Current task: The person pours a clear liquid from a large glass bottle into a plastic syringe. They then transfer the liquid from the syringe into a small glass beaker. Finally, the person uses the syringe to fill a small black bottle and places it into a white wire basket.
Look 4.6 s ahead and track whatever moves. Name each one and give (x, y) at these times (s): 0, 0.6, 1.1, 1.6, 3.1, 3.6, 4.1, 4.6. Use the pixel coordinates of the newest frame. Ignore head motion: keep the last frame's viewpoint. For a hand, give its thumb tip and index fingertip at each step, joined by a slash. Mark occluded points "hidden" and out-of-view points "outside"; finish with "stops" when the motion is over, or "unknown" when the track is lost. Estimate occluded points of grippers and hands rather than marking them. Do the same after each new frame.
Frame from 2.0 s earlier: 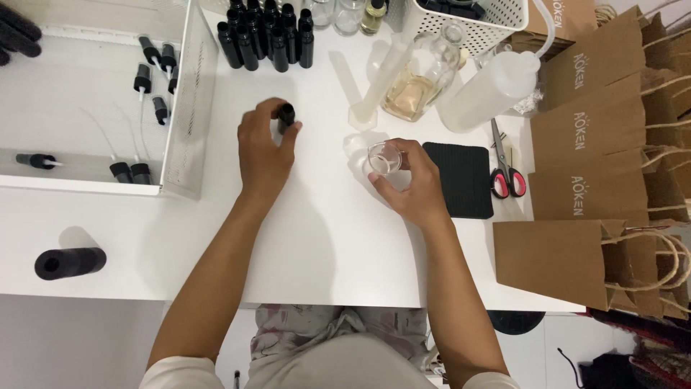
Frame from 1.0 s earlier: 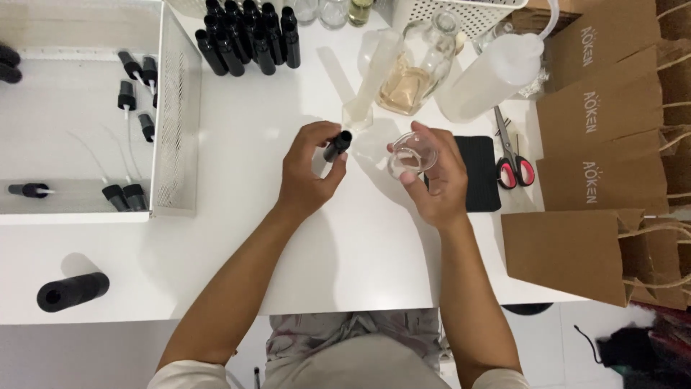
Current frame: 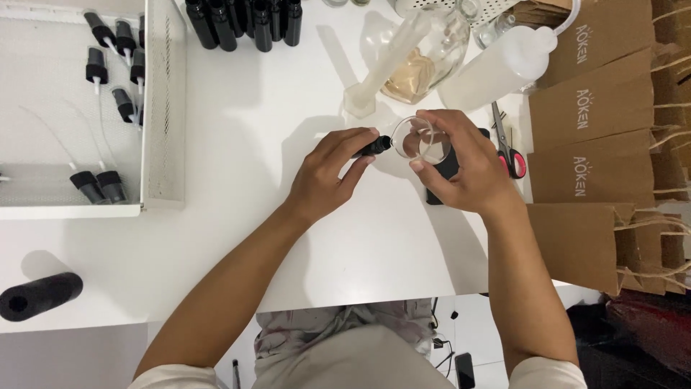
small glass beaker: (420, 140) (412, 138) (410, 138) (410, 137) (404, 134) (401, 134) stops
right hand: (411, 159)/(420, 115) (407, 155)/(407, 112) (407, 155)/(406, 113) (408, 154)/(405, 115) (405, 152)/(394, 111) (406, 152)/(391, 109) stops

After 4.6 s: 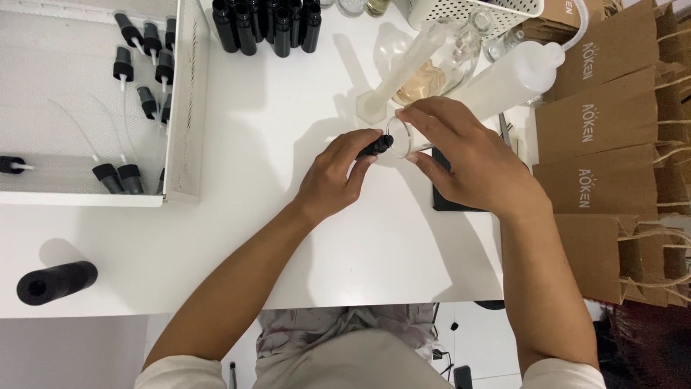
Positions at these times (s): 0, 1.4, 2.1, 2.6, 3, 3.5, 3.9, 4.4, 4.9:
small glass beaker: (409, 137) (403, 135) (395, 140) (397, 144) (405, 143) (488, 121) (469, 149) stops
small black bottle: (376, 146) (373, 145) (372, 146) (375, 149) (376, 151) (369, 143) (371, 142) (362, 142) (370, 150)
left hand: (371, 155)/(379, 134) (367, 155)/(377, 132) (364, 155)/(376, 135) (365, 156)/(377, 138) (366, 157)/(377, 140) (369, 151)/(373, 129) (372, 152)/(371, 129) (362, 157)/(357, 123) (244, 87)/(245, 71)
right hand: (412, 154)/(400, 114) (410, 145)/(391, 115) (413, 139)/(383, 122) (416, 149)/(391, 124) (406, 165)/(407, 115) (466, 140)/(510, 98) (453, 155)/(487, 138) (480, 160)/(533, 143) (515, 182)/(533, 165)

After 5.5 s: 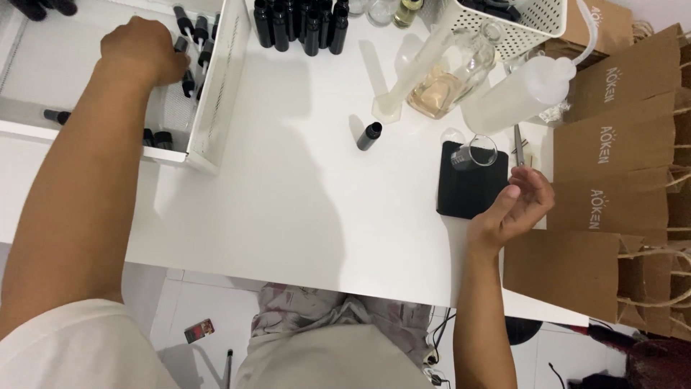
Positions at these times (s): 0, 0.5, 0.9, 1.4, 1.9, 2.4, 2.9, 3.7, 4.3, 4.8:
small black bottle: (369, 136) (369, 136) (369, 136) (369, 134) (362, 120) (360, 116) (360, 120) (357, 122) (353, 128) (346, 122)
black spray cap with dip tube: (179, 45) (323, 42) (487, 154) (498, 115) (445, 105) (400, 99) (396, 107) (380, 111) (379, 116) (371, 106)
left hand: (185, 59)/(157, 52) (312, 55)/(311, 36) (419, 157)/(399, 109) (378, 147)/(372, 117) (367, 126)/(366, 109) (362, 125)/(363, 98) (357, 128)/(363, 103) (356, 130)/(359, 108) (361, 135)/(363, 115) (358, 122)/(357, 107)
right hand: (518, 189)/(531, 175) (491, 197)/(507, 179) (466, 160)/(483, 134) (473, 121)/(491, 98) (433, 112)/(432, 94) (394, 110)/(390, 88) (391, 116)/(384, 100) (371, 123)/(365, 106) (356, 120)/(379, 131) (361, 108)/(366, 102)

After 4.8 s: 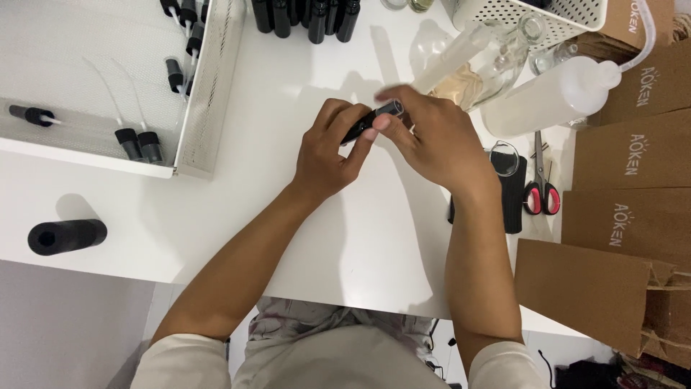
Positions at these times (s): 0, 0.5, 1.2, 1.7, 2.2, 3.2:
small black bottle: (357, 129) (359, 131) (362, 134) (363, 131) (355, 123) (343, 115)
black spray cap with dip tube: (387, 111) (389, 118) (394, 121) (395, 119) (379, 110) (360, 112)
left hand: (371, 127)/(370, 111) (376, 138)/(370, 117) (378, 140)/(374, 117) (374, 141)/(374, 118) (370, 128)/(369, 108) (364, 121)/(350, 101)
right hand: (376, 115)/(380, 104) (379, 124)/(389, 120) (384, 128)/(391, 119) (384, 134)/(381, 112) (365, 122)/(374, 103) (353, 132)/(361, 98)

